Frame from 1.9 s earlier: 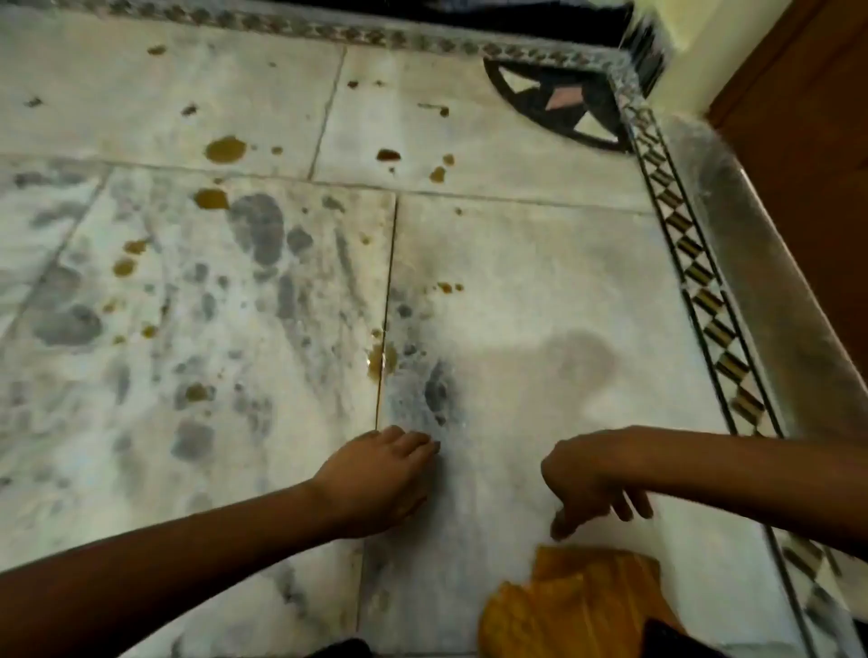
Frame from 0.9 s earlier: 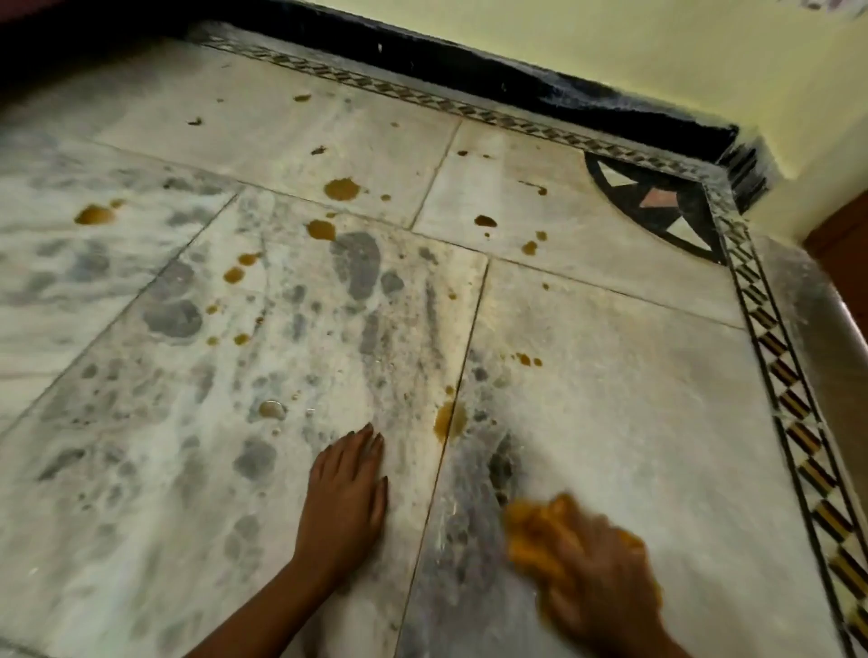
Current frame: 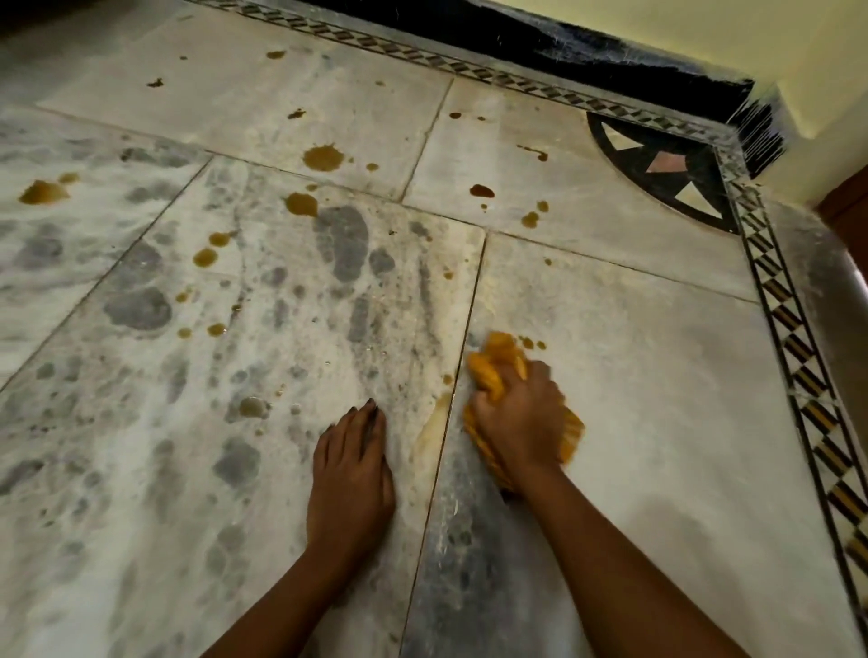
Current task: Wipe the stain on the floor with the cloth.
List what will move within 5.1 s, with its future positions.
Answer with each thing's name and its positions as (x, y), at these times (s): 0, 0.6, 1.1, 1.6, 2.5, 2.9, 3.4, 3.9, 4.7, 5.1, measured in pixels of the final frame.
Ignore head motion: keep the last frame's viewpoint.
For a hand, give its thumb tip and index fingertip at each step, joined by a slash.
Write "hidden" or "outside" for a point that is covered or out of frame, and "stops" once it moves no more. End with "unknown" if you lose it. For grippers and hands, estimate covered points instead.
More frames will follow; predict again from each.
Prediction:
orange cloth: (518, 404) (446, 452) (580, 412) (571, 434) (605, 356) (552, 331) (476, 315) (421, 302) (536, 253) (507, 341)
left hand: (381, 456)/(377, 416) (373, 452)/(367, 422) (443, 391)/(419, 353) (490, 372)/(471, 346) (456, 371)/(450, 357) (442, 359)/(437, 345) (408, 356)/(390, 345) (384, 345)/(356, 356) (374, 374)/(349, 363) (376, 376)/(353, 369)
right hand: (478, 394)/(497, 370) (415, 479)/(414, 437) (575, 378)/(547, 306) (558, 483)/(556, 424) (580, 369)/(586, 346) (535, 364)/(529, 329) (462, 359)/(446, 322) (410, 344)/(397, 305) (496, 268)/(511, 239) (487, 408)/(468, 347)

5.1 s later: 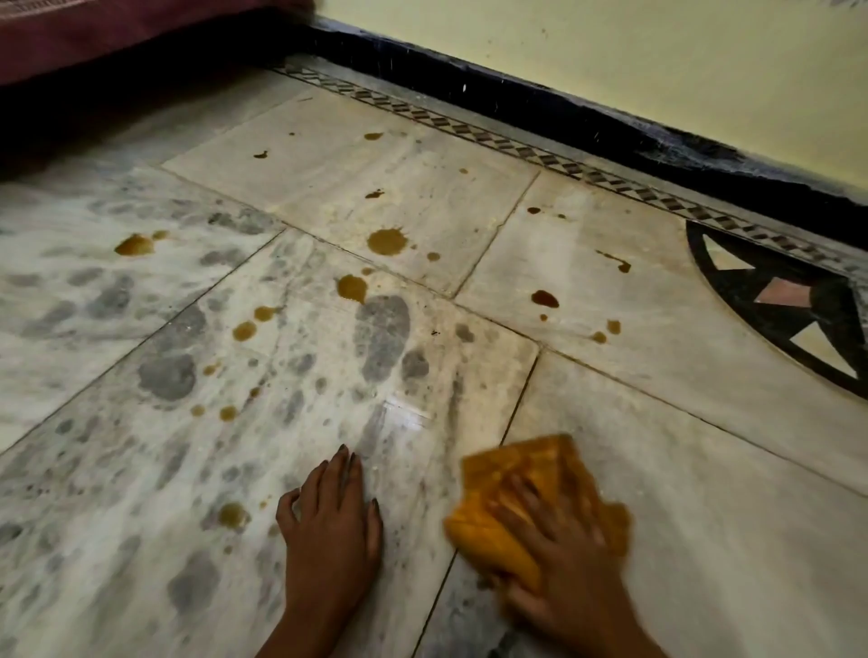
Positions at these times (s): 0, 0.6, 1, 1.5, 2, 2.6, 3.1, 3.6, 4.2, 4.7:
orange cloth: (532, 509) (404, 513) (303, 497) (342, 448) (306, 425) (151, 441) (200, 408) (264, 416) (286, 431) (291, 414)
left hand: (370, 510)/(354, 485) (252, 478)/(256, 412) (113, 577)/(118, 510) (129, 534)/(139, 502) (97, 534)/(114, 495) outside outside (124, 462)/(147, 448) (187, 393)/(207, 361) (225, 419)/(230, 412)
right hand: (492, 584)/(486, 494) (394, 615)/(376, 543) (258, 525)/(259, 403) (288, 482)/(316, 433) (249, 448)/(282, 397) (89, 484)/(111, 421) (141, 444)/(170, 388) (243, 432)/(241, 375) (260, 497)/(299, 411) (297, 469)/(303, 386)

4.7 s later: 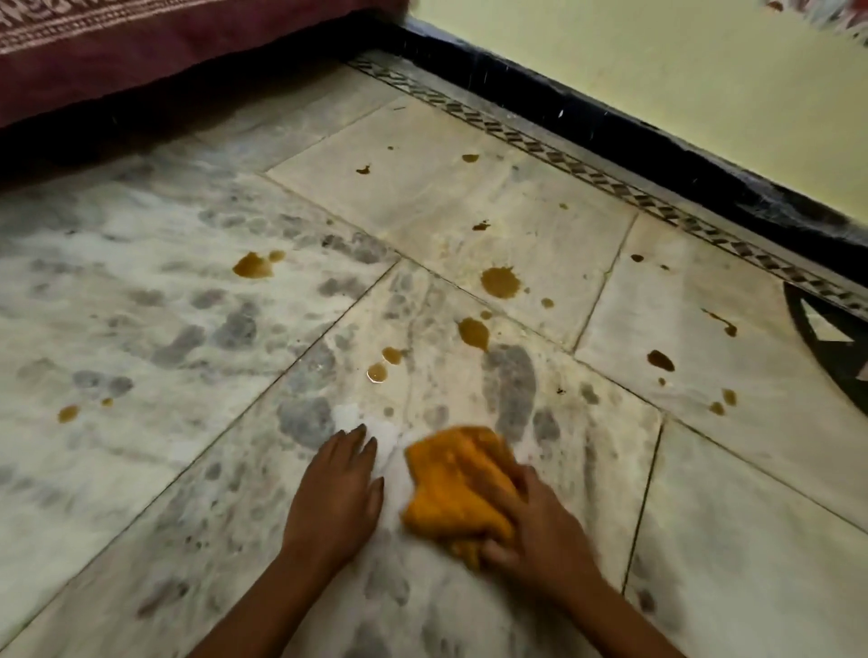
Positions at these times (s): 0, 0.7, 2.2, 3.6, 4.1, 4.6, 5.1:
orange cloth: (464, 491) (584, 389) (430, 480) (509, 337) (484, 409) (403, 446) (324, 380)
left hand: (380, 481)/(366, 464) (369, 465)/(365, 444) (324, 485)/(309, 457) (324, 440)/(310, 424) (288, 466)/(281, 442) (286, 462)/(273, 444) (268, 466)/(252, 440)
right hand: (473, 550)/(480, 464) (570, 412)/(598, 371) (443, 544)/(434, 445) (500, 354)/(521, 308) (493, 447)/(487, 372) (412, 499)/(400, 415) (321, 420)/(324, 349)

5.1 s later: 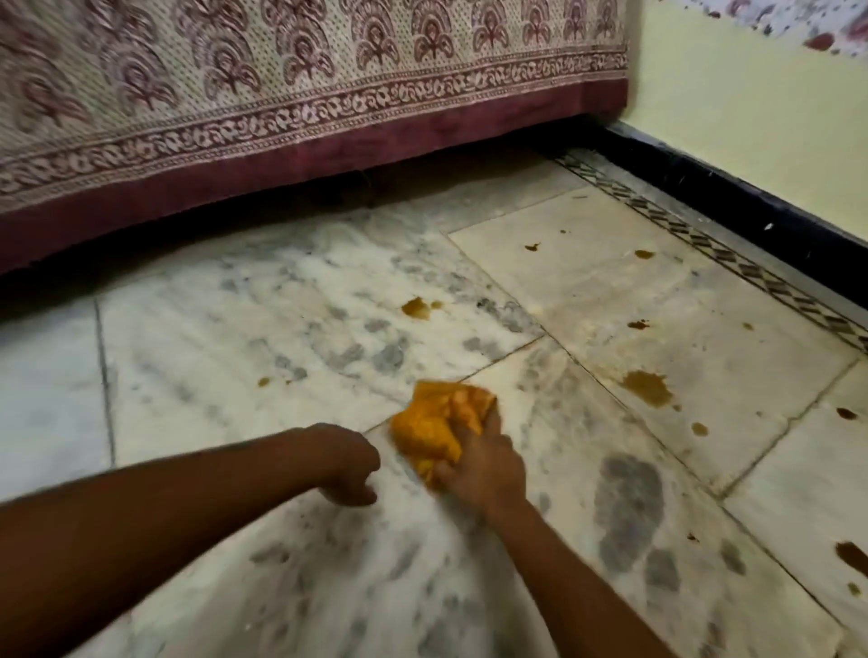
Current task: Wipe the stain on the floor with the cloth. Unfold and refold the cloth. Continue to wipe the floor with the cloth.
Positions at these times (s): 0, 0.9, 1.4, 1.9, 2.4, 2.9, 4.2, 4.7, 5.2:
orange cloth: (443, 426) (297, 257) (198, 156) (183, 185) (236, 347) (248, 379) (376, 420) (443, 395) (427, 371)
left hand: (379, 483)/(372, 455) (309, 203)/(328, 190) (200, 171)/(207, 74) (204, 160)/(260, 112) (148, 237)/(238, 283) (215, 340)/(234, 317) (259, 364)/(274, 357) (304, 340)/(313, 333) (302, 332)/(307, 322)
right hand: (430, 461)/(452, 398) (306, 184)/(325, 152) outside (105, 161)/(148, 161) (244, 266)/(265, 272) (266, 350)/(296, 342) (356, 442)/(372, 410) (424, 404)/(449, 380) (400, 380)/(427, 351)

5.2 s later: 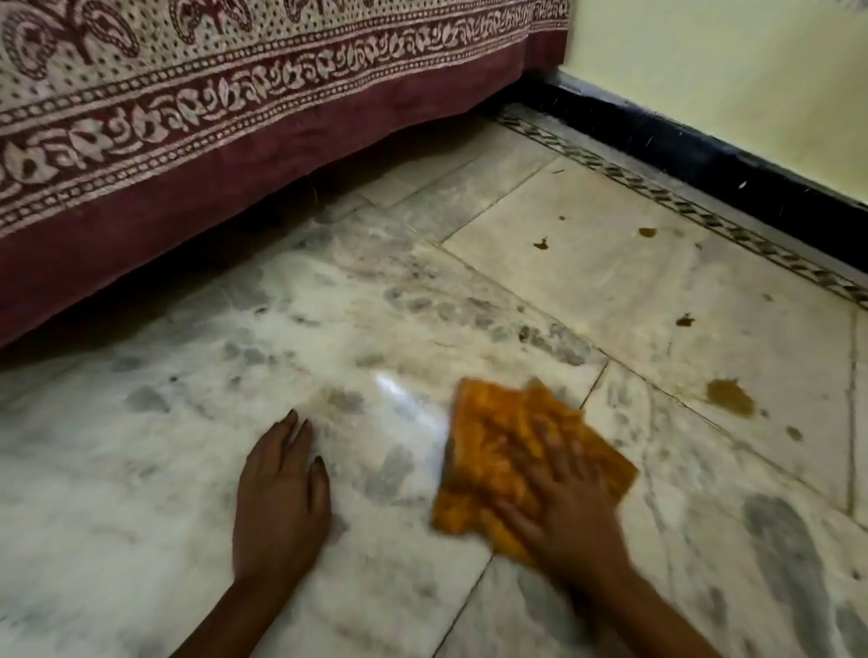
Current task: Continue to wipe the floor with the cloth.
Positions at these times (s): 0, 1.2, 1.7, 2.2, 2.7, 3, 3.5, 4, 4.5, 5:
orange cloth: (522, 465) (475, 388) (371, 388) (416, 379) (519, 359) (681, 471) (590, 517) (409, 436) (407, 349) (555, 389)
left hand: (317, 458)/(304, 428) (290, 431)/(243, 397) (292, 432)/(228, 392) (318, 442)/(302, 415) (427, 477)/(402, 442) (431, 479)/(407, 443) (407, 480)/(384, 447) (317, 489)/(297, 457) (284, 509)/(267, 476) (292, 542)/(280, 508)
right hand: (493, 493)/(502, 430) (470, 412)/(466, 367) (358, 429)/(338, 381) (388, 399)/(390, 350) (508, 374)/(522, 352) (663, 493)/(675, 450) (588, 552)/(575, 498) (392, 475)/(384, 423) (366, 375)/(380, 335) (517, 406)/(520, 378)

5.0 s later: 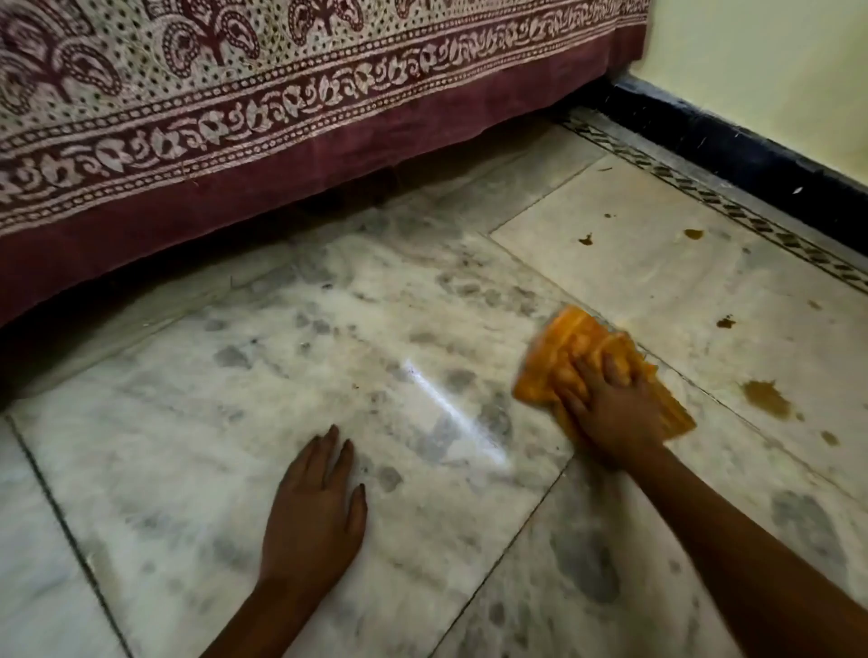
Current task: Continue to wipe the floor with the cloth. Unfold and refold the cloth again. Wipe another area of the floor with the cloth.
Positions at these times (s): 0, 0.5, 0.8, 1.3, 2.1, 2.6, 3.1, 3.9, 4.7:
orange cloth: (594, 377) (417, 597) (434, 611) (544, 557) (810, 116) hidden hidden hidden outside
left hand: (357, 486)/(343, 460) (330, 489)/(309, 445) (382, 528)/(380, 517) (499, 472)/(545, 509) (747, 183)/(813, 2) unknown
right hand: (558, 388)/(559, 366) outside/(401, 590) (429, 546)/(435, 452) (558, 496)/(504, 467) outside unknown

